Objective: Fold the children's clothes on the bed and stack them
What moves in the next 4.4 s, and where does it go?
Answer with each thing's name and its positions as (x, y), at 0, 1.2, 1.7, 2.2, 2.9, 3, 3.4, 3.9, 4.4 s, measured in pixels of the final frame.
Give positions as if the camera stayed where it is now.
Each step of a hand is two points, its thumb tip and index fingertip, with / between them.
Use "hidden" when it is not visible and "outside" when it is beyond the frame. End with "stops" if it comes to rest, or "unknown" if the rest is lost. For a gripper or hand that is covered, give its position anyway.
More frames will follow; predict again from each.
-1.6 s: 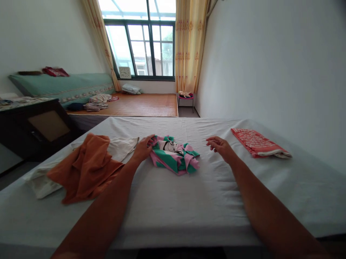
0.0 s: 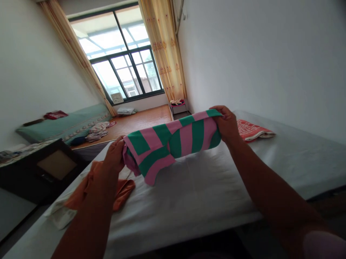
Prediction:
pink and green striped shirt: (172, 140) (177, 153) (173, 160) (178, 151) stops
left hand: (132, 141)/(131, 143) (158, 177)/(160, 164) (146, 185)/(152, 180) (147, 151)/(150, 152) (150, 168)/(153, 164) (150, 166)/(152, 163) (158, 158)/(162, 155) (152, 157)/(154, 159) (164, 158)/(169, 158)
right hand: (209, 117)/(207, 112) (209, 152)/(211, 153) (218, 155)/(215, 156) (204, 139)/(205, 141) (210, 155)/(211, 156) (210, 152)/(212, 154) (204, 148)/(205, 150) stops

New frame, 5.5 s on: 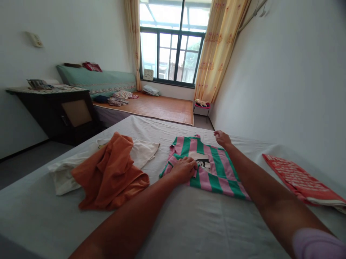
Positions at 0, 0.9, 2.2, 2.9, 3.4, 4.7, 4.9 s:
pink and green striped shirt: (204, 164) (210, 168) (211, 170) (205, 170) (204, 169) (206, 169) (208, 170)
left hand: (194, 171)/(197, 170) (182, 151)/(189, 146) (185, 163)/(188, 149) (166, 148)/(170, 146) (177, 144)/(177, 143) (179, 157)/(179, 156) (179, 157)/(178, 154)
right hand: (214, 137)/(213, 136) (233, 149)/(231, 146) (240, 162)/(235, 158) (219, 161)/(212, 159) (243, 157)/(243, 158) (227, 159)/(226, 159) (235, 167)/(230, 163)

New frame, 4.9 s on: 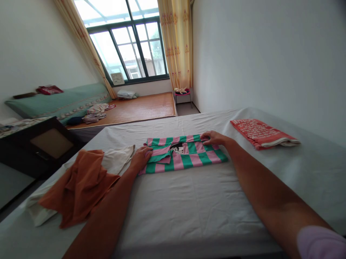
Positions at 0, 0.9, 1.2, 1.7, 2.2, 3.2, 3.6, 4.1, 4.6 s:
pink and green striped shirt: (182, 153) (181, 154) (181, 153) (179, 159) (186, 154) (184, 154) (183, 155) (157, 162) (158, 159)
left hand: (152, 152)/(153, 150) (150, 155)/(152, 155) (140, 143)/(142, 143) (147, 150)/(148, 152) (146, 145)/(148, 145) (157, 157)/(161, 153) (154, 156)/(158, 153) (137, 146)/(142, 148) (146, 157)/(147, 148)
right hand: (204, 143)/(201, 140) (204, 138)/(201, 138) (205, 133)/(202, 133) (175, 160)/(171, 146) (169, 151)/(165, 147) (207, 146)/(210, 141) (206, 144)/(208, 143) (143, 144)/(147, 145) (158, 156)/(156, 157)

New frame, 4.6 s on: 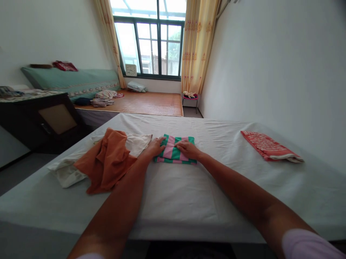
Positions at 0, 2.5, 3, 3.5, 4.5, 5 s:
pink and green striped shirt: (176, 150) (276, 145) stops
orange cartoon T-shirt: (105, 160) hidden (114, 168) (124, 166) (205, 145) (207, 156)
right hand: (178, 146)/(175, 147) (204, 152)/(200, 152) (204, 151)/(200, 151) (214, 143)/(211, 143) (228, 136)/(226, 137) (250, 128)/(244, 131)

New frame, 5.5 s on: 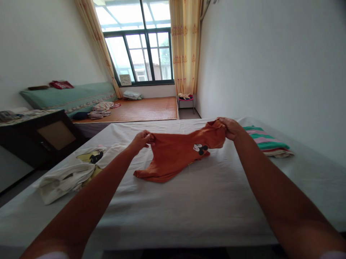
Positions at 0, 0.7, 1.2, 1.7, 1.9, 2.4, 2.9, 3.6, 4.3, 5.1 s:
orange cartoon T-shirt: (180, 151) (168, 147) (173, 150) (171, 150) (173, 155) (172, 156) (175, 145) (176, 149) stops
left hand: (154, 136)/(152, 136) (139, 165)/(146, 163) (134, 169)/(142, 167) (135, 167)/(140, 164) (135, 173)/(138, 172) (134, 174)/(136, 174) (145, 141)/(144, 140) (149, 156)/(150, 155) stops
right hand: (217, 119)/(218, 120) (202, 153)/(197, 150) (219, 152)/(213, 150) (208, 158)/(204, 158) (224, 165)/(216, 167) (212, 175)/(209, 176) (203, 138)/(204, 141) (210, 153)/(210, 152) (212, 162)/(207, 159) (195, 153)/(192, 153)

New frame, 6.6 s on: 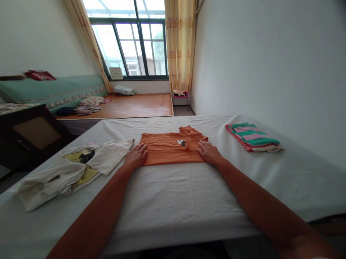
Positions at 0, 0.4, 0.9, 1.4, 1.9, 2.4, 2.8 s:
left hand: (147, 151)/(147, 146) (158, 154)/(160, 149) (156, 152)/(157, 148) (158, 141)/(158, 137) (150, 139)/(150, 136) (148, 134)/(149, 135) (141, 144)/(144, 144)
right hand: (198, 149)/(198, 142) (188, 155)/(186, 147) (193, 151)/(193, 145) (184, 139)/(182, 137) (196, 133)/(194, 132) unknown

